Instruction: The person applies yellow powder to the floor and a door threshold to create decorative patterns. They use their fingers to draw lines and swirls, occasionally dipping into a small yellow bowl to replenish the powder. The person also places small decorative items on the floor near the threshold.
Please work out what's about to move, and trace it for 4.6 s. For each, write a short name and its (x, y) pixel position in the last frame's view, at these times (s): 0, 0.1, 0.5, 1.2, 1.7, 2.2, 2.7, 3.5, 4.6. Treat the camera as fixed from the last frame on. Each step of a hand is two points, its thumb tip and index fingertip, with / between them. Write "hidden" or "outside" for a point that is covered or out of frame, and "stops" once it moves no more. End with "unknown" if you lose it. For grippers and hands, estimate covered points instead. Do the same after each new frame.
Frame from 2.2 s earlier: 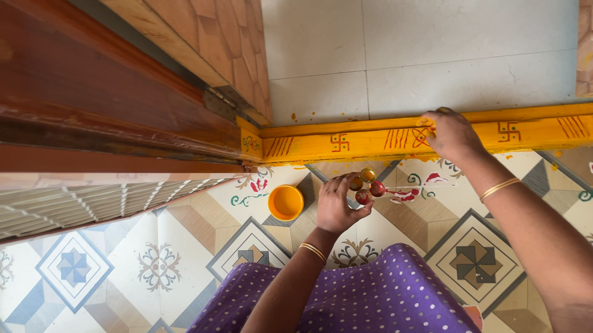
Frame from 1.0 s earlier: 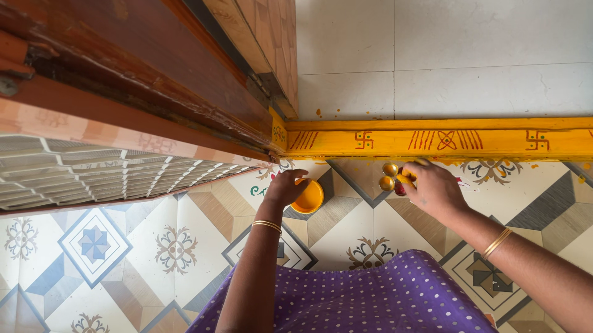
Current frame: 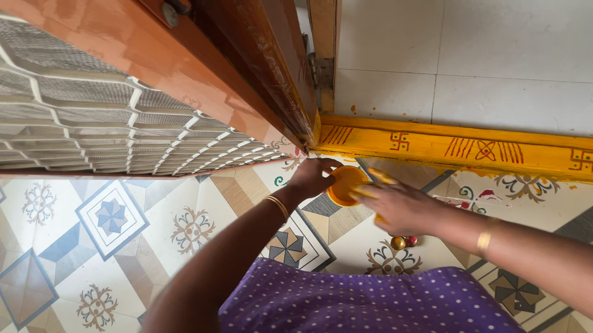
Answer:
small yellow bowl: (347, 186) (341, 187) (308, 200) (300, 199) (297, 204) (285, 201) (283, 215) (289, 205) (277, 205)
left hand: (331, 180)/(340, 166) (327, 180)/(335, 166) (293, 197)/(300, 183) (285, 199)/(287, 184) (283, 203)/(285, 188) (272, 201)/(276, 187) (305, 179)/(312, 170) (296, 180)/(307, 173) (82, 308)/(89, 296)
right hand: (376, 216)/(356, 192) (362, 219)/(343, 193) (310, 232)/(311, 213) (302, 227)/(298, 208) (304, 224)/(304, 223) (293, 216)/(290, 214) (289, 203)/(289, 209) (308, 209)/(313, 211) (289, 192)/(304, 191)

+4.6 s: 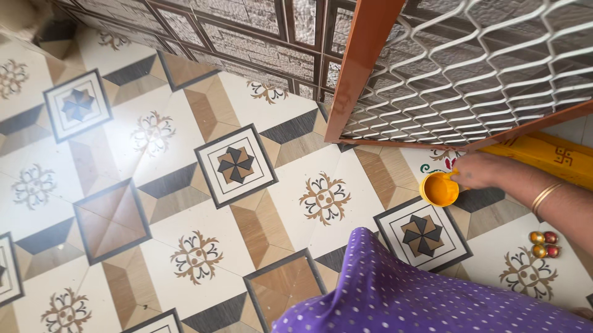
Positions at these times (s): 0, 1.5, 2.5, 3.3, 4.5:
small yellow bowl: (439, 190) outside (420, 183) (430, 173) (444, 171)
left hand: (216, 253)/(213, 244) outside (420, 189)/(415, 177) (431, 175)/(423, 163) (442, 173)/(437, 161)

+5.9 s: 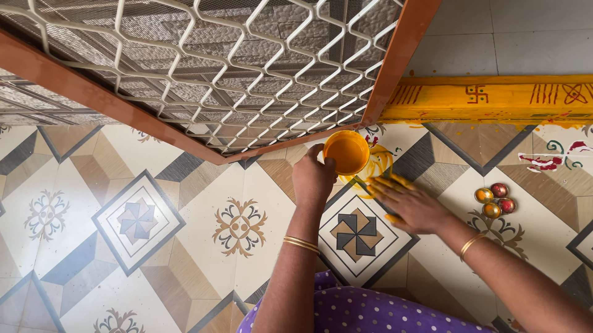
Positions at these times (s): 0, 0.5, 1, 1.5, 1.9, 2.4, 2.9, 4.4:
small yellow bowl: (347, 153) (345, 156) (340, 153) (341, 155) (340, 153) (334, 150) (337, 151) outside
left hand: (329, 158)/(325, 145) (329, 160)/(324, 148) (324, 159)/(320, 147) (326, 160)/(320, 147) (324, 158)/(319, 146) (319, 157)/(313, 145) (321, 158)/(317, 146) outside
right hand: (381, 217)/(368, 184) (365, 214)/(355, 183) (354, 190)/(350, 166) (379, 182)/(371, 147) (367, 217)/(353, 187) (352, 172)/(350, 140) (397, 211)/(381, 176) outside

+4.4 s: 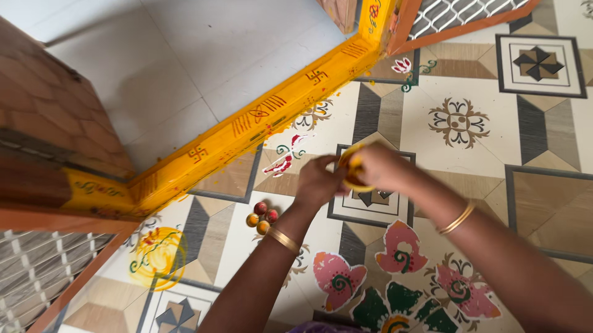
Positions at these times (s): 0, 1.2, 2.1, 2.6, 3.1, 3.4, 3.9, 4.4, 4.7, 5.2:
small yellow bowl: (357, 169) (340, 125) (351, 131) (389, 124) (364, 103) (351, 120) (350, 123) (340, 125) (346, 124) (341, 124)
left hand: (347, 167)/(345, 159) (326, 130)/(324, 122) (338, 134)/(335, 126) (378, 122)/(375, 119) (352, 105)/(349, 99) (338, 122)/(335, 114) (337, 127)/(333, 118) (327, 129)/(323, 120) (332, 128)/(330, 119) (327, 129)/(324, 120)
right hand: (357, 175)/(352, 170) (397, 89)/(399, 74) (407, 104)/(401, 92) (393, 126)/(390, 117) (409, 96)/(405, 88) (404, 90)/(408, 83) (413, 89)/(416, 85) (424, 107)/(418, 96) (399, 90)/(403, 90) (430, 99)/(426, 90)

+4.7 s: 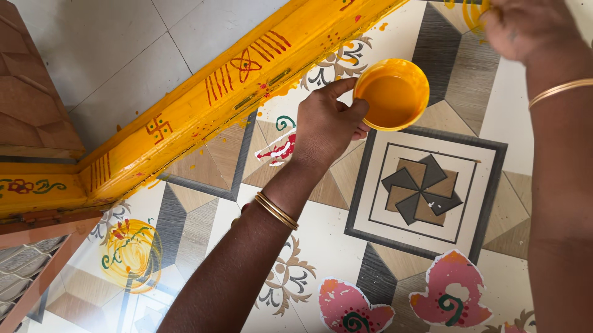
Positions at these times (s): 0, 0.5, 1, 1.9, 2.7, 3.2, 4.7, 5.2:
small yellow bowl: (391, 94) (382, 94) (369, 105) (364, 120) (372, 156) (400, 219) (279, 285) (281, 297)
left hand: (365, 102)/(363, 83) (356, 103)/(352, 82) (342, 114)/(337, 93) (337, 128)/(334, 106) (345, 164)/(344, 138) (371, 223)/(374, 195) (258, 297)/(258, 263) (258, 306)/(260, 274)
right hand: (493, 19)/(501, 19) (553, 38)/(550, 19) (511, 76)/(497, 42) (496, 66)/(518, 34) (475, 48)/(480, 20) (498, 146)/(481, 120) (361, 237)/(359, 222) (378, 236)/(368, 222)

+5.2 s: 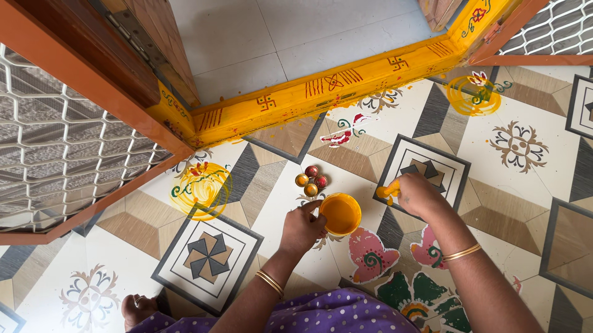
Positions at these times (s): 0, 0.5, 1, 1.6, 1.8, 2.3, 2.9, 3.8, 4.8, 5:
small yellow bowl: (340, 215) (338, 210) (337, 211) (336, 211) (336, 210) (329, 208) stops
left hand: (325, 217)/(324, 201) (322, 212)/(322, 198) (322, 213)/(320, 199) (320, 214)/(318, 199) (320, 212)/(318, 197) (314, 211)/(312, 196) (312, 209)/(311, 194) stops
right hand: (400, 193)/(392, 187) (376, 211)/(377, 186) (385, 211)/(383, 187) (372, 212)/(368, 188) (383, 204)/(388, 177) (372, 206)/(385, 183) (385, 249)/(379, 218) (370, 249)/(358, 217) (357, 246)/(369, 216) (382, 237)/(397, 209)

